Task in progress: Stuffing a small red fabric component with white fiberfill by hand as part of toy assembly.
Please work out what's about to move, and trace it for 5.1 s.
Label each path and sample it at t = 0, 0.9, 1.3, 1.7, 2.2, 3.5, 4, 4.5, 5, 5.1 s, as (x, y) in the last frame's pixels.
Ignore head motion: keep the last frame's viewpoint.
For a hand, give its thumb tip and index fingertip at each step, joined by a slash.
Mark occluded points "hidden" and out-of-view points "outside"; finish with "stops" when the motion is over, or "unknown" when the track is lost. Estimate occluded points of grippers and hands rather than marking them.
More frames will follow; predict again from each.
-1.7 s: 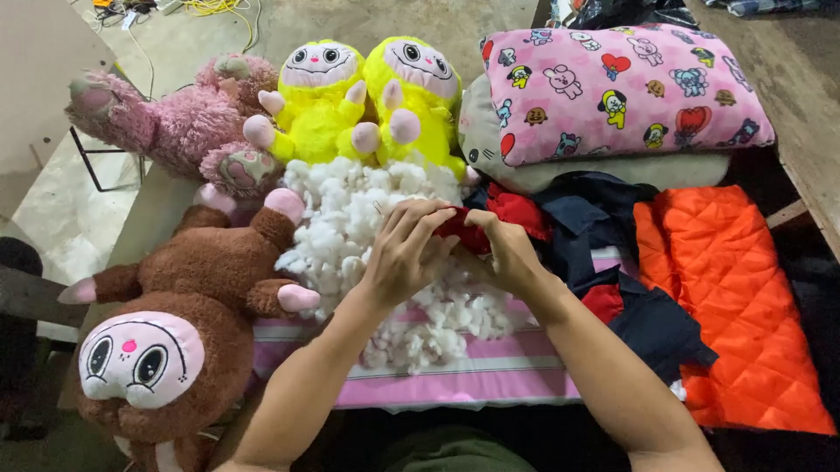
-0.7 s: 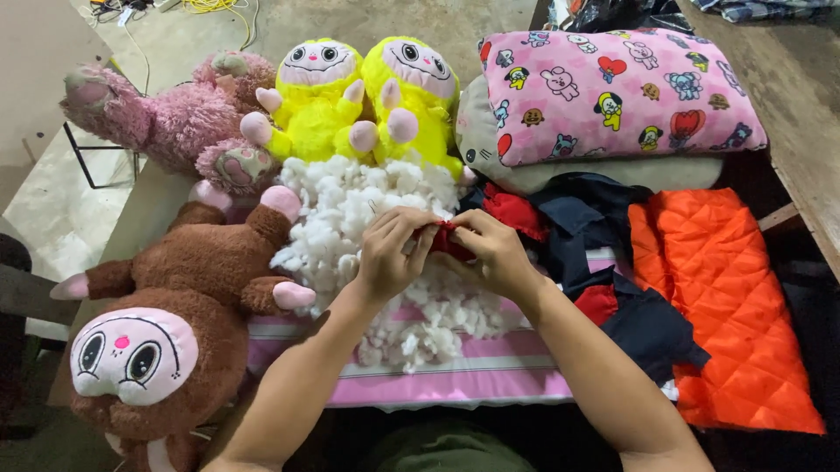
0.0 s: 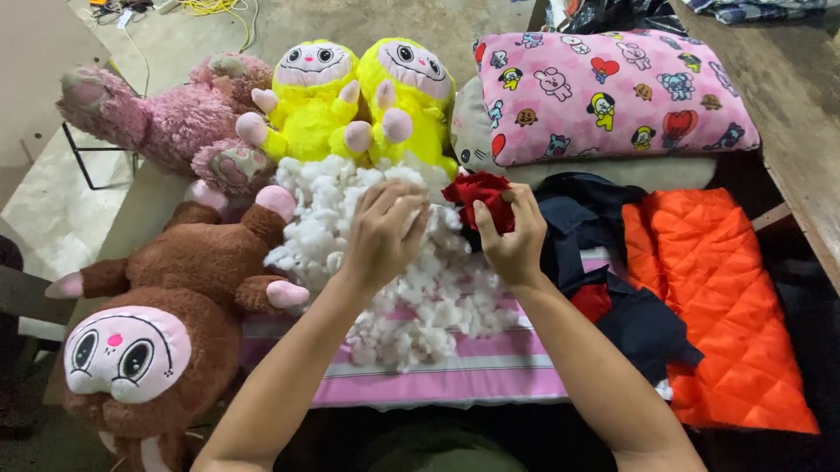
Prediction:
small red fabric pouch: (480, 199) (487, 201) (467, 207) (457, 210) (464, 203) (467, 209) (465, 209) (468, 209) (495, 198) (495, 197)
left hand: (426, 206)/(426, 202) (450, 162)/(462, 158) (437, 198)/(434, 208) (434, 207)/(438, 209) (452, 219)/(460, 209) (436, 215)/(447, 214) (440, 214)/(448, 213) (432, 212)/(445, 209) (417, 212)/(439, 209) (419, 215)/(443, 213)
right hand: (480, 197)/(492, 202) (480, 200)/(493, 202) (457, 212)/(479, 211) (431, 235)/(459, 212) (453, 214)/(471, 207) (458, 217)/(475, 209) (458, 216)/(469, 211) (461, 216)/(475, 210) (492, 209)/(501, 205) (492, 207)/(501, 205)

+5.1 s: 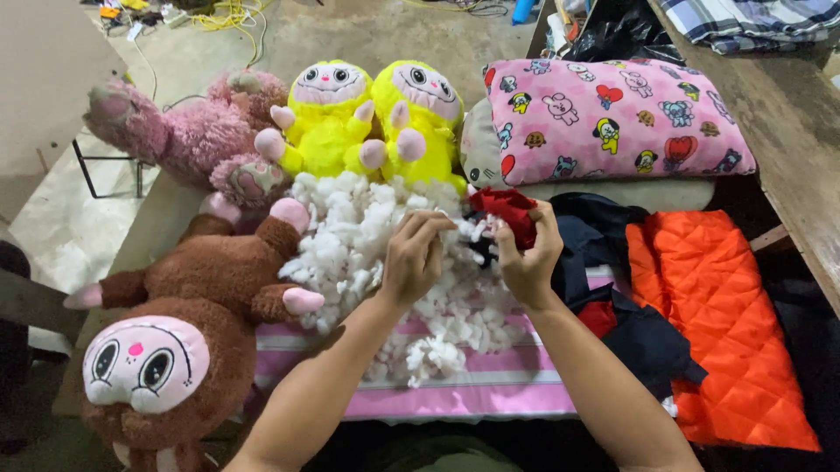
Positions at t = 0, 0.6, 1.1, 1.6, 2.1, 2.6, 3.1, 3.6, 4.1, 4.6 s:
small red fabric pouch: (507, 214) (487, 220) (517, 211) (476, 221) (471, 240) (474, 240) (472, 237) (471, 235) (469, 251) (467, 247)
left hand: (432, 229)/(456, 228) (464, 247)/(470, 228) (436, 230)/(447, 240) (463, 241)/(471, 234) (466, 244)/(470, 247) (467, 238)/(463, 239) (465, 248)/(470, 234) (455, 244)/(461, 237) (475, 262)/(467, 256) (473, 254)/(470, 236)
right hand: (503, 224)/(512, 222) (483, 224)/(498, 226) (511, 214)/(524, 220) (476, 228)/(486, 227) (462, 247)/(459, 241) (462, 253)/(476, 229) (465, 245)/(476, 235) (483, 226)/(474, 222) (477, 228)/(468, 222) (487, 221)/(475, 218)

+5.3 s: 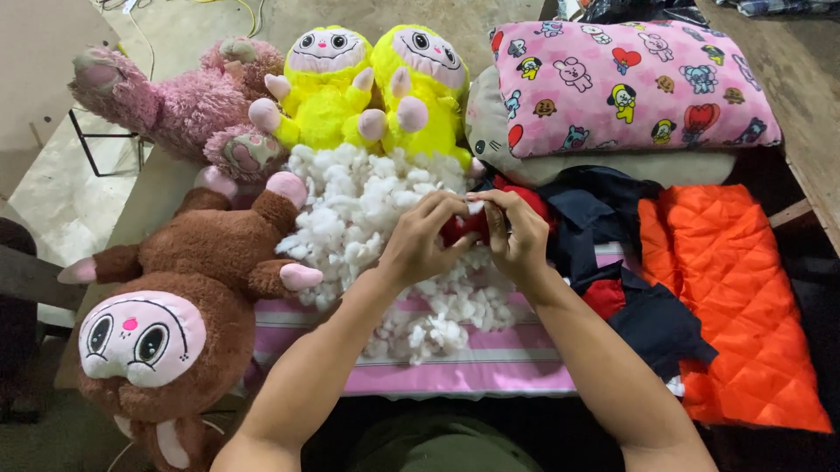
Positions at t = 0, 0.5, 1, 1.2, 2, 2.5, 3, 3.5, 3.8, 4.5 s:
left hand: (470, 235)/(470, 214) (463, 221)/(458, 216) (464, 225)/(455, 209) (466, 221)/(468, 214) (474, 232)/(482, 199) (482, 248)/(474, 233) (475, 240)/(473, 221) (472, 241)/(473, 213) (471, 233)/(463, 226) (474, 220)/(463, 187)

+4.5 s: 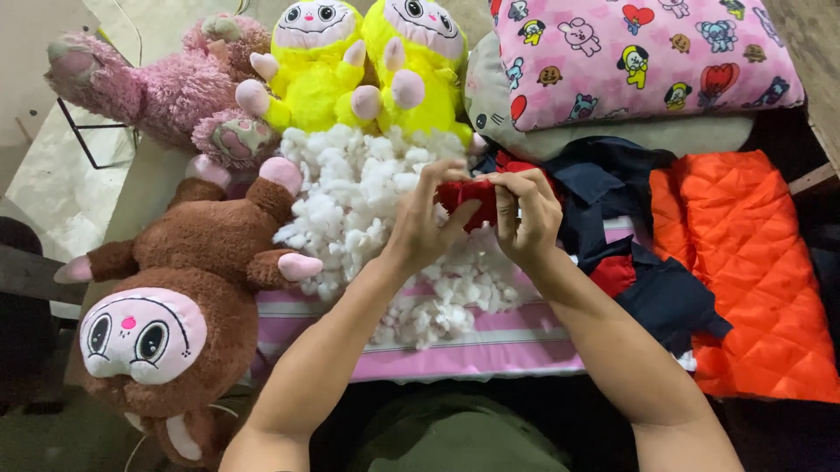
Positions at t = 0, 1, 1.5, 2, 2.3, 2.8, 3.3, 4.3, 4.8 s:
small red fabric pouch: (469, 202) (466, 196) (520, 159) (495, 173) (506, 170) (491, 174) (499, 186) (523, 176) (543, 164)
left hand: (478, 200)/(465, 166) (451, 181)/(452, 182) (468, 210)/(473, 198) (471, 217)/(461, 207) (464, 211)/(462, 198) (459, 193)/(451, 176) (474, 208)/(463, 177) (470, 217)/(471, 211) (455, 222)/(459, 230)
right hand: (496, 182)/(487, 177) (467, 195)/(477, 197) (547, 165)/(530, 166) (524, 170)/(510, 175) (535, 163)/(521, 172) (489, 185)/(510, 145) (471, 193)/(507, 154) (495, 182)/(531, 152) (517, 169)/(555, 146)

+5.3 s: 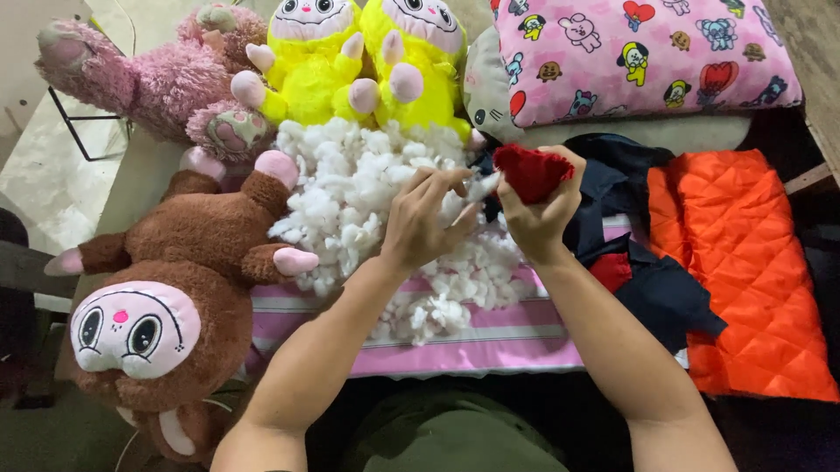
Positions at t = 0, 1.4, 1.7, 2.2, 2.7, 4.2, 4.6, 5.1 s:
small red fabric pouch: (532, 172) (478, 190) (475, 195) (471, 200) (471, 197) (476, 200) (490, 192) (484, 204)
left hand: (474, 201)/(470, 177) (444, 178)/(439, 161) (443, 179)/(448, 175) (437, 181)/(450, 192) (444, 177)/(455, 179) (468, 190)/(473, 185) (471, 194)/(489, 171) (474, 193)/(475, 193)
right hand: (502, 176)/(537, 154) (462, 200)/(475, 169) (460, 201)/(461, 172) (455, 205)/(457, 177) (455, 206)/(458, 175) (460, 201)/(463, 183) (468, 195)/(477, 174) (462, 203)/(463, 181)

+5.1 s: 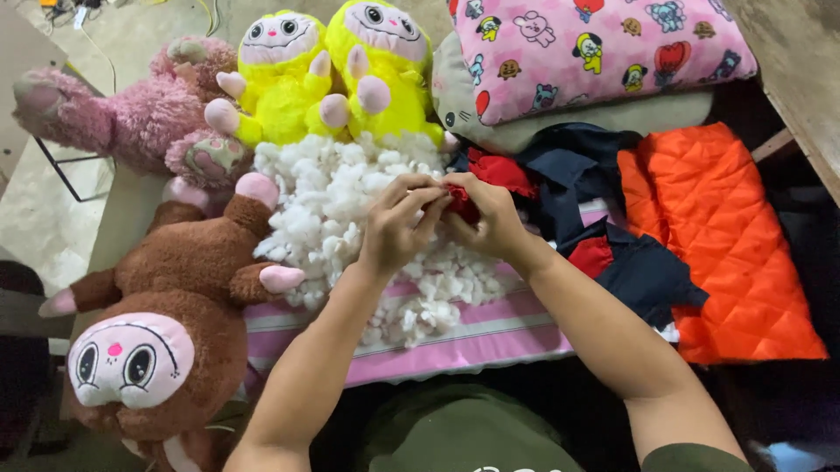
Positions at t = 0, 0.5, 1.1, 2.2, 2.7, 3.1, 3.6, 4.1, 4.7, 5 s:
left hand: (446, 193)/(447, 193) (445, 211)/(446, 205) (453, 218)/(448, 202) (457, 204)/(447, 206) (454, 203)/(436, 197) (452, 199)/(436, 194) (455, 199)/(449, 191) (450, 196)/(439, 193) (441, 194)/(439, 181) (444, 197)/(438, 170)
right hand: (438, 204)/(436, 183) (439, 212)/(437, 190) (443, 220)/(440, 179) (430, 219)/(439, 176) (429, 212)/(434, 175) (431, 209)/(433, 176) (434, 209)/(441, 180) (427, 212)/(437, 176) (453, 202)/(444, 177) (457, 200)/(448, 177)

